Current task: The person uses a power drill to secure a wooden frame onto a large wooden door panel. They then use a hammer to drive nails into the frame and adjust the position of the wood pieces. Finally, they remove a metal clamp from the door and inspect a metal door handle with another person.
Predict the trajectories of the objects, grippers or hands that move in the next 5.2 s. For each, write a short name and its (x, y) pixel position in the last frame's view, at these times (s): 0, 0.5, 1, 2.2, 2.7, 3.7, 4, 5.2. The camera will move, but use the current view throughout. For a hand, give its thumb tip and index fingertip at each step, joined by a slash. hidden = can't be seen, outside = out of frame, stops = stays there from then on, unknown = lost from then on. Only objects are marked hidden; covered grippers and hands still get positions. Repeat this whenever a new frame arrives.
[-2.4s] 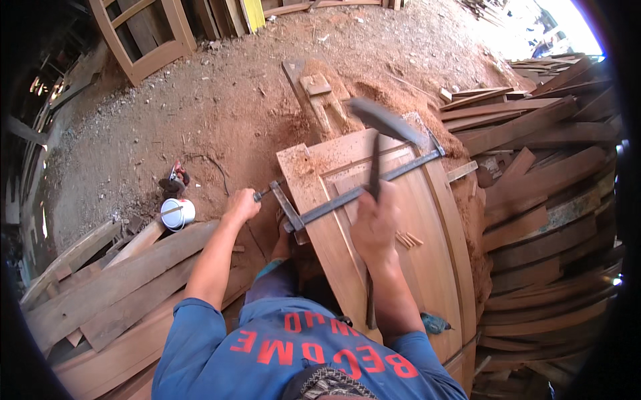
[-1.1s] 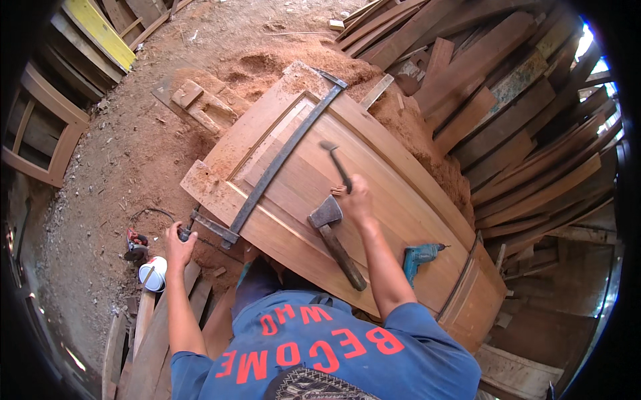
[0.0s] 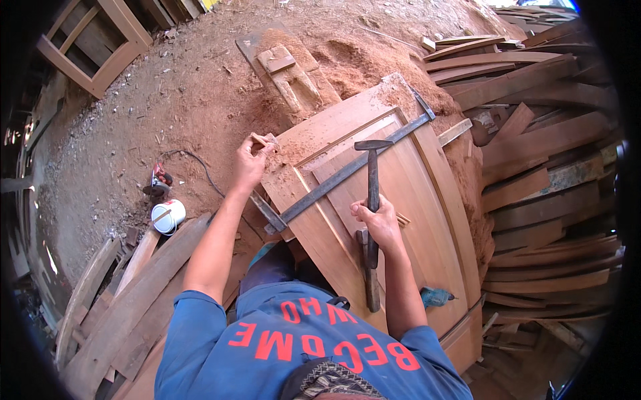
dark-handled hammer: (373, 180) (356, 172) (299, 164) (297, 163) (301, 157) (410, 170) (411, 187) (429, 203)
small wooden peg: (260, 139) (272, 149) (276, 151) hidden hidden hidden hidden hidden
small wooden peg: hidden hidden hidden hidden hidden hidden (410, 210) (421, 87)
left hand: (272, 145)/(268, 142) (276, 150)/(272, 143) (281, 152)/(276, 140) (234, 209)/(231, 206) (228, 195)/(225, 192) (228, 210)/(218, 193) (232, 202)/(229, 186) (400, 98)/(398, 95)
right hand: (356, 205)/(360, 206) (344, 198)/(348, 201) (310, 186)/(316, 173) (310, 188)/(321, 185) (313, 167)/(320, 163) (403, 197)/(407, 194) (411, 211)/(413, 208) (414, 207)/(414, 209)

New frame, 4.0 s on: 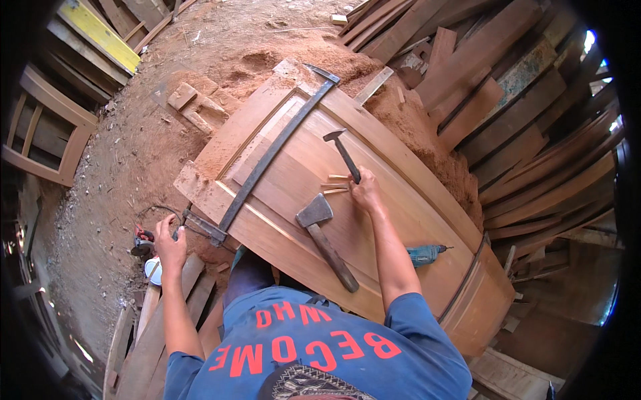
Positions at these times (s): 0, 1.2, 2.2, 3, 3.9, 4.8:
dark-handled hammer: (345, 156) (366, 162) (399, 78) (367, 44) (328, 83) (324, 168)
small wooden peg: (338, 177) (298, 59) (297, 50) hidden hidden hidden
left hand: (179, 230)/(172, 217) (300, 79)/(298, 77) (224, 137)/(211, 132) (224, 137)/(220, 144) (225, 138)/(219, 144) (220, 137)/(212, 132)
right hand: (354, 179)/(355, 175) (348, 172)/(351, 175) (344, 79)/(353, 74) (337, 70)/(342, 70) (321, 96)/(330, 94) (342, 188)/(343, 182)

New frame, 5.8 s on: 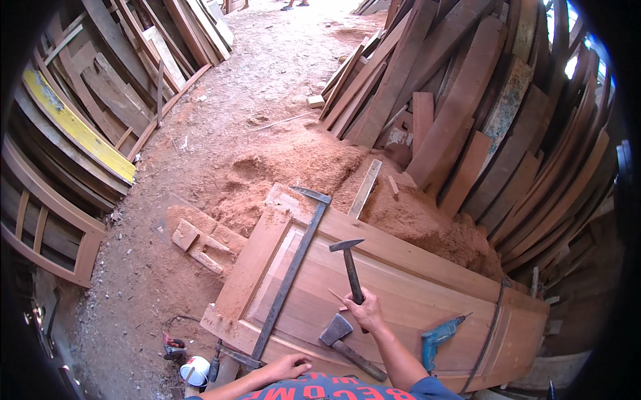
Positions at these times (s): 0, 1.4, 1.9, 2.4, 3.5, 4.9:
dark-handled hammer: (352, 272) (355, 270) (355, 259) (327, 191) (299, 208) (304, 227)
small wooden peg: (337, 296) (271, 216) (271, 198) (277, 201) hidden hidden
left hand: (310, 366)/(311, 357) (276, 216)/(274, 214) (277, 198)/(274, 196) (272, 213)/(257, 203) (256, 248)/(248, 251) (253, 250)/(243, 250)
right hand: (344, 300)/(348, 299) (345, 292)/(348, 293) (345, 281)/(349, 283) (320, 227)/(325, 216) (313, 233)/(320, 229) (321, 248)/(329, 243)

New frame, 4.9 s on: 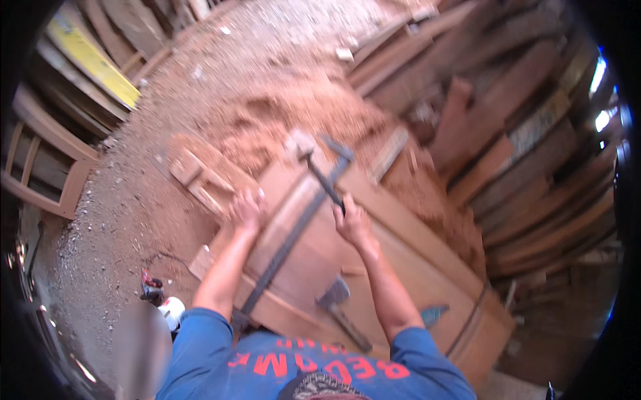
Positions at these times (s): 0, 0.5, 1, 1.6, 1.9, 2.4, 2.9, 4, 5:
dark-handled hammer: (322, 180) (386, 279) (391, 312) (391, 347) (383, 359) outside outside outside outside
small wooden peg: (352, 272) (352, 272) (350, 279) (360, 340) (357, 353) (384, 392) outside outside hidden
left hand: (260, 195)/(247, 192) (351, 264)/(348, 260) (347, 285)/(348, 279) (364, 339)/(355, 335) (352, 354)/(346, 349) (276, 349)/(272, 340) (343, 370)/(345, 362) (369, 380)/(368, 375) (391, 393)/(387, 394)
right hand: (335, 207)/(345, 203) (375, 301)/(377, 304) (373, 324)/(376, 325) (360, 346)/(366, 345) (351, 357)/(356, 355) (372, 394)/(377, 394) outside outside outside

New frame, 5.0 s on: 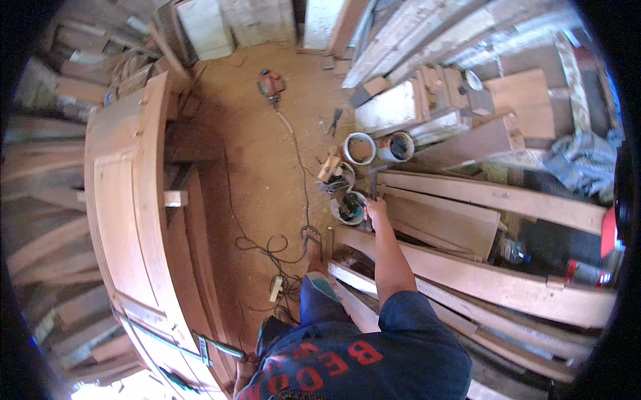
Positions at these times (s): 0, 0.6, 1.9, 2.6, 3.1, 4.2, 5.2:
dark-handled hammer: (372, 195) (351, 223) (352, 216) stops
teal power drill: (178, 380) (178, 380) (178, 380) (185, 383) outside (298, 272) (316, 226)
left hand: (252, 353)/(256, 355) (276, 360)/(276, 358) (257, 349)/(260, 341) (196, 372)/(202, 372) (190, 391)/(194, 388) (189, 294)/(163, 287) (183, 305)/(157, 303)
right hand: (363, 199)/(366, 202) (354, 248)/(356, 252) (242, 335)/(245, 331) (247, 304)/(249, 297) (211, 351)/(211, 346) (301, 281)/(307, 285) (321, 245)/(330, 240)

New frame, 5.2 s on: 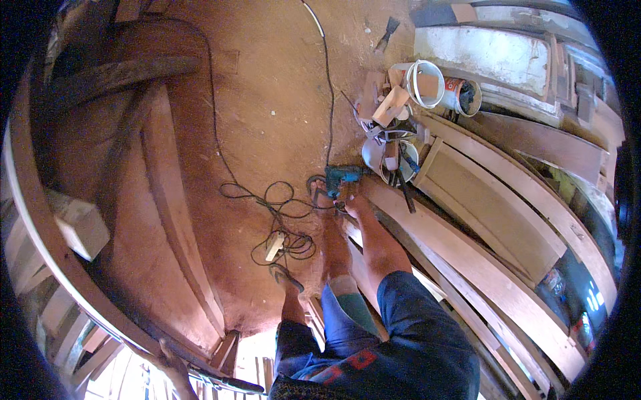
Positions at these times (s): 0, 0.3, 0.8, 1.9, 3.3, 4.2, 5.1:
teal power drill: (342, 179) (344, 175) (325, 203) (368, 224) hidden hidden hidden
long metal bar clamp: (148, 352) (148, 352) (148, 352) (148, 352) (140, 328) (138, 319) (143, 336)
left hand: (160, 339)/(125, 340) (156, 330)/(120, 331) (153, 325)/(117, 325) (147, 322)/(114, 323) (282, 357)/(280, 350) (277, 341)/(277, 335) (270, 343)/(270, 337)
right hand: (339, 199)/(350, 194) (343, 192)/(346, 193) (348, 225)/(345, 230) (371, 252)/(379, 245) (235, 323)/(233, 320) (232, 311)/(239, 304) (229, 333)/(238, 330)

